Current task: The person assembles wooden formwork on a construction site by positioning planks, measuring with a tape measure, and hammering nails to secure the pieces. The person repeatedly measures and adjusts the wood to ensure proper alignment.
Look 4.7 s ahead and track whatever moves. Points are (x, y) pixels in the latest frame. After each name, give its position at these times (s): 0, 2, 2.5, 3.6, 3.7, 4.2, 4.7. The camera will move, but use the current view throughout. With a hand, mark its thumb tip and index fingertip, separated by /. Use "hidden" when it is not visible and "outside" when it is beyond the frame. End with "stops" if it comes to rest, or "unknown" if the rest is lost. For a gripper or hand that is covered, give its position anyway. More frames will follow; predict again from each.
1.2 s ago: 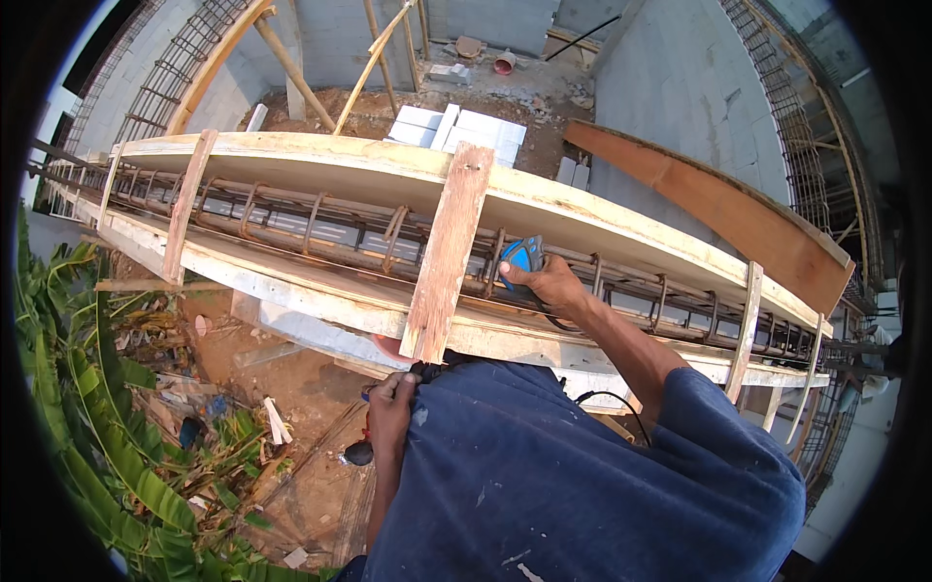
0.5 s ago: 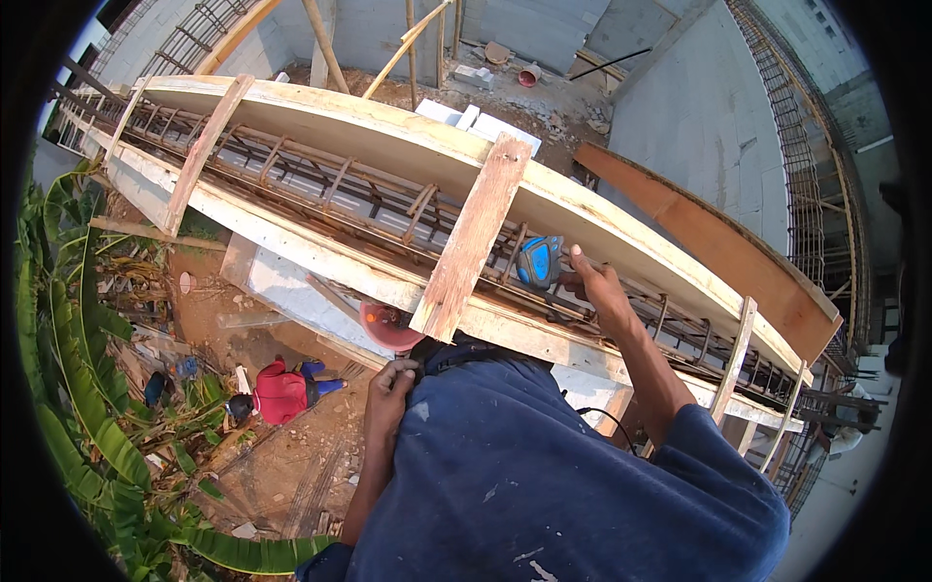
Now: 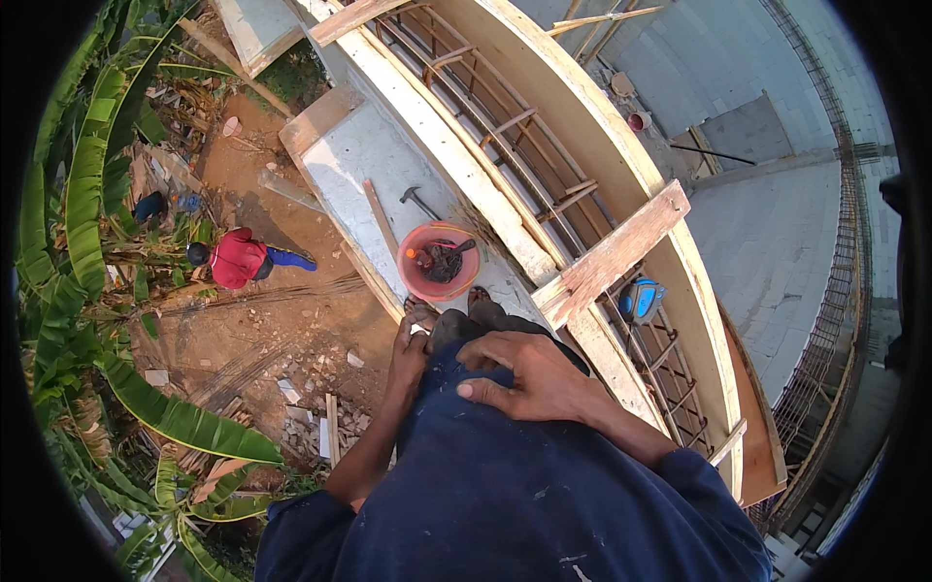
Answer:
claw hammer with black grip: hidden (293, 296) (626, 225) (615, 296) (617, 296) (629, 295) (651, 296)
small steel nail: hidden hidden (577, 292) (563, 273) stops
left hand: (424, 334)/(430, 319) (301, 347)/(307, 338) (571, 295)/(565, 290) (556, 275)/(550, 267) (549, 275)/(545, 266) (551, 281)/(550, 270) (550, 288)/(550, 276)
right hand: (465, 390)/(471, 363) (284, 328)/(302, 343) (631, 323)/(624, 300) (631, 343)/(629, 321) (633, 342)/(630, 317) (649, 345)/(647, 326) (661, 347)/(659, 329)

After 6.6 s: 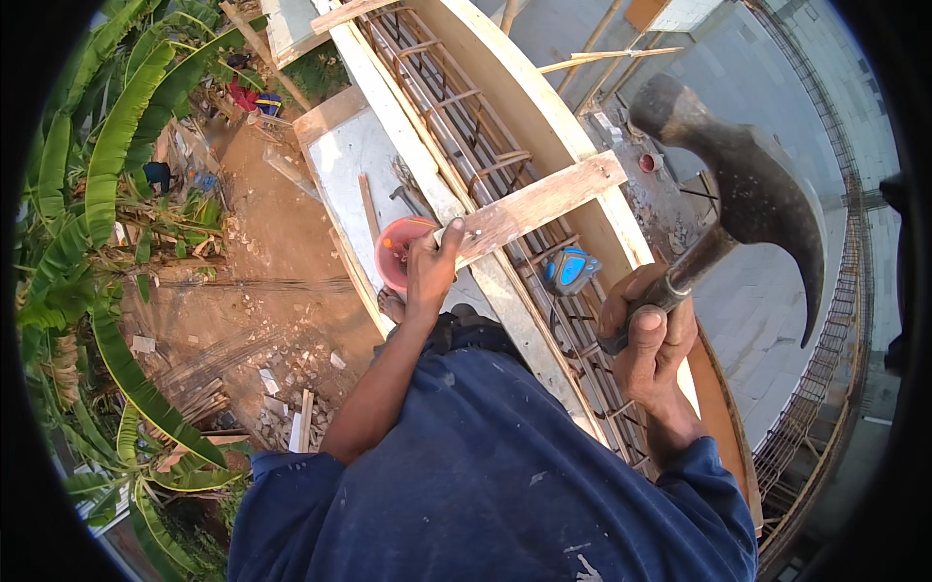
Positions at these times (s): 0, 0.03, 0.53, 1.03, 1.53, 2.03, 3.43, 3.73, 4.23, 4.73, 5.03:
claw hammer with black grip: (714, 240) (745, 269) (776, 334) (780, 403) (701, 346) (519, 272) (554, 305) (555, 300) (537, 277) (547, 272) (546, 270)
left hand: (457, 223)/(460, 234) (456, 225)/(458, 236) (460, 217)/(453, 247) (451, 216)/(456, 250) (452, 214)/(452, 246) (449, 211)/(455, 238) (362, 288)/(361, 301) (351, 343)/(355, 341) (378, 314)/(385, 315) (385, 280)/(387, 277) (376, 275)/(379, 271)
right hand: (630, 312)/(622, 289) (659, 325)/(642, 296) (701, 350)/(677, 318) (724, 428)/(702, 363) (630, 361)/(613, 321) (528, 304)/(552, 308) (529, 316)/(550, 338) (532, 306)/(547, 324) (519, 292)/(537, 295) (527, 282)/(543, 292) (527, 279)/(540, 286)

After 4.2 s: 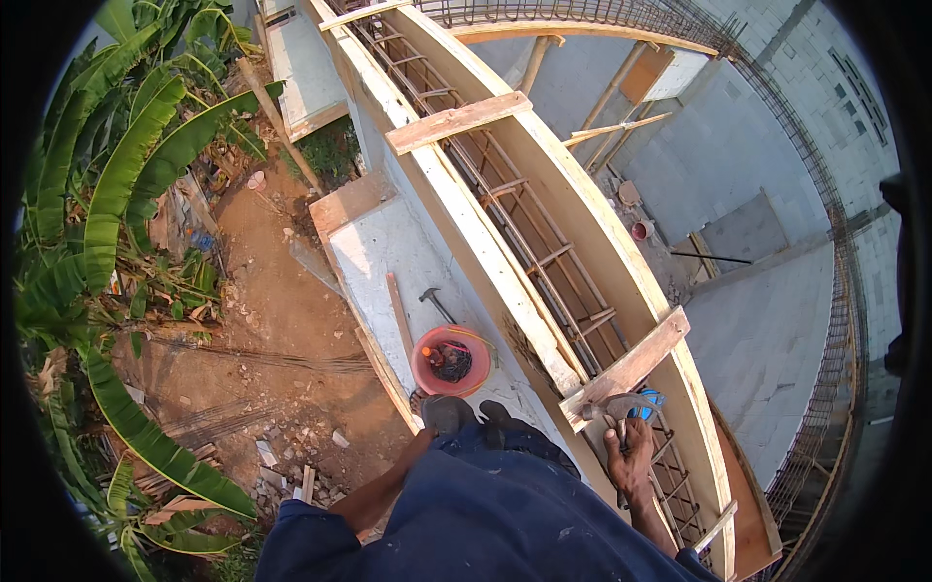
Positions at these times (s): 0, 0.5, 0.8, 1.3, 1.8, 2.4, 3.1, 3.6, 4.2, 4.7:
claw hammer with black grip: (619, 419) (626, 414) (625, 412) (622, 411) (627, 430) (509, 364) (531, 313) (559, 326) (546, 294) (543, 274)
small steel nail: hidden hidden hidden hidden hidden (469, 363) (492, 326) (375, 173) (391, 134) (390, 137)
left hand: (445, 442)/(451, 441) (442, 404)/(441, 400) (433, 400)/(434, 395) (423, 406)/(426, 399) (361, 446)/(368, 435) (459, 357)/(465, 355) (495, 329)/(504, 324) (390, 160)/(393, 172) (392, 130)/(391, 138) (395, 133)/(392, 138)
right hand: (607, 434)/(617, 431) (612, 424)/(620, 428) (611, 422)/(618, 423) (606, 422)/(617, 426) (608, 434)/(610, 439) (478, 380)/(479, 385) (504, 327)/(497, 341) (547, 362)/(542, 338) (540, 337)/(543, 308) (535, 319)/(534, 329)

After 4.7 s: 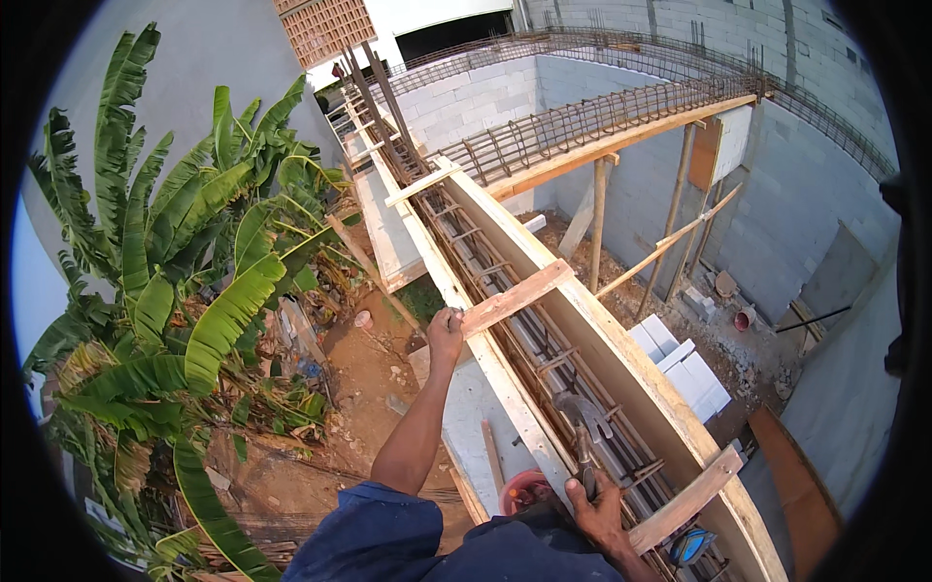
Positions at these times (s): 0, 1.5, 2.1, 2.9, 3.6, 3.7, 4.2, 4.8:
blue tape measure: (690, 546) (690, 546) (690, 546) (698, 540) (734, 547) (692, 554) (562, 521) (710, 576)
claw hammer with black grip: (582, 441) (481, 312) (617, 388) (717, 534) (757, 541) (718, 551) (582, 517) (729, 561)
left hand: (458, 314)/(457, 318) (471, 312)/(467, 311) (457, 302)/(456, 299) (451, 450)/(457, 438) (488, 520)/(501, 510) (527, 513)/(544, 501) (560, 501)/(594, 497) (736, 531)/(747, 558)
right hand: (570, 482)/(575, 489) (497, 335)/(507, 327) (605, 439)/(619, 433) (684, 542)/(717, 542) (740, 548)/(754, 529) (707, 560)/(718, 523) (553, 556)/(575, 499) (705, 575)/(722, 558)

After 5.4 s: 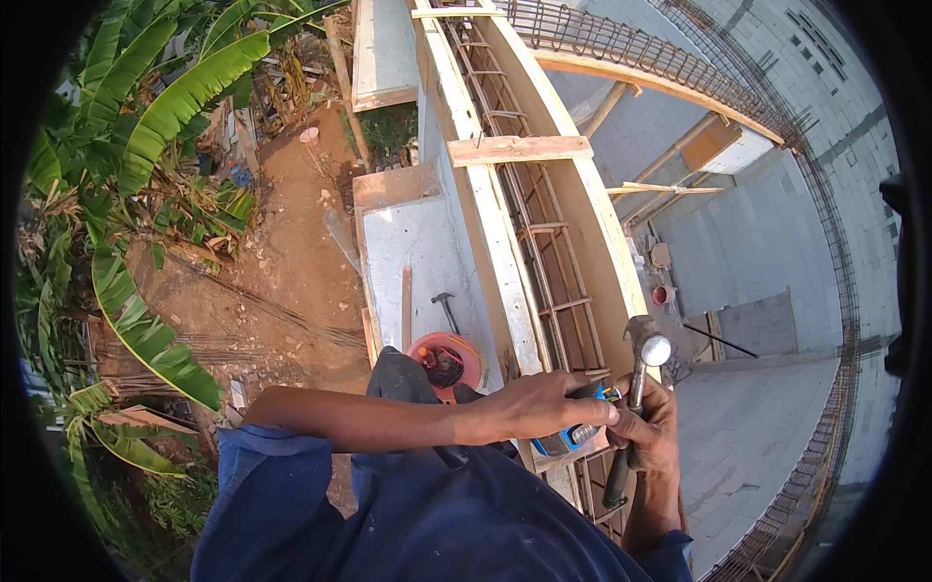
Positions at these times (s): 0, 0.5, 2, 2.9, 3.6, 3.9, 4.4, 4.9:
blue tape measure: (569, 428) (390, 249) (396, 191) (397, 194) (398, 206) (400, 200) (399, 213) (391, 215)
claw hammer with black grip: (636, 396) (620, 233) (594, 303) (627, 245) (584, 220) (613, 237) (609, 156) (621, 215)
left hand: (613, 413)/(586, 421) (420, 242)/(409, 258) (430, 191)/(420, 208) (429, 192)/(417, 207) (430, 199)/(418, 215) (431, 194)/(418, 212) (430, 201)/(421, 218) (423, 205)/(412, 221)
right hand: (608, 412)/(616, 397) (600, 213)/(600, 223) (588, 293)/(586, 297) (629, 217)/(625, 235) (579, 211)/(582, 217) (619, 211)/(602, 231) (601, 140)/(600, 158) (619, 178)/(606, 197)

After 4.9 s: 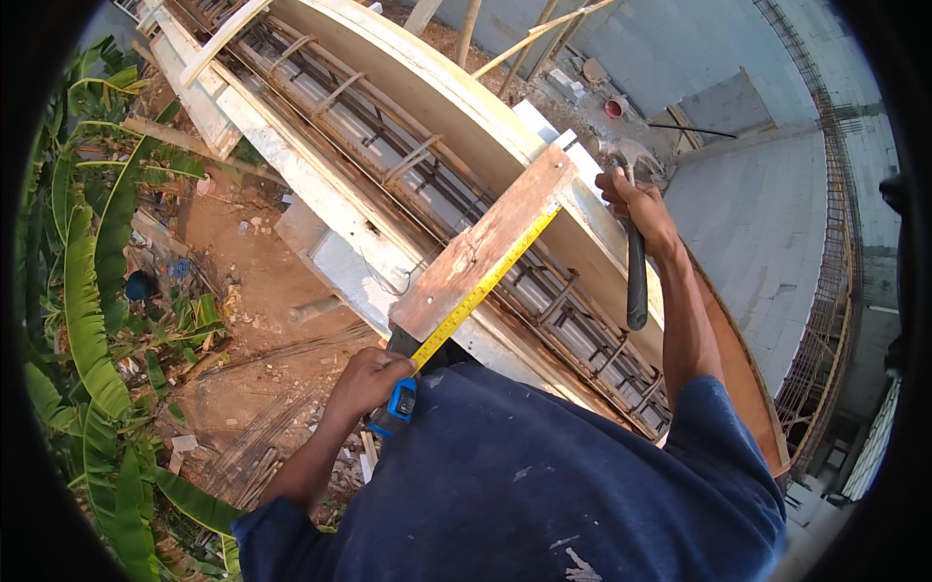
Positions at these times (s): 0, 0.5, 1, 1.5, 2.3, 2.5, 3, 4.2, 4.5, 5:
blue tape measure: (393, 406) (391, 407) (396, 402) (411, 395) (409, 399) (407, 394) (404, 405) (404, 108) (405, 108) (418, 145)
claw hammer with black grip: (631, 218) (608, 227) stops
left hand: (410, 366)/(408, 374) (410, 367)/(400, 387) (418, 360)/(414, 374) (427, 352)/(425, 365) (426, 356)/(424, 369) (426, 352)/(424, 365) (434, 375)/(428, 382) (376, 64)/(383, 100) (379, 70)/(390, 103) (438, 120)/(414, 118)
right hand: (613, 168)/(596, 185) (590, 190)/(595, 220) (588, 191)/(596, 222) (590, 190)/(594, 221) stops

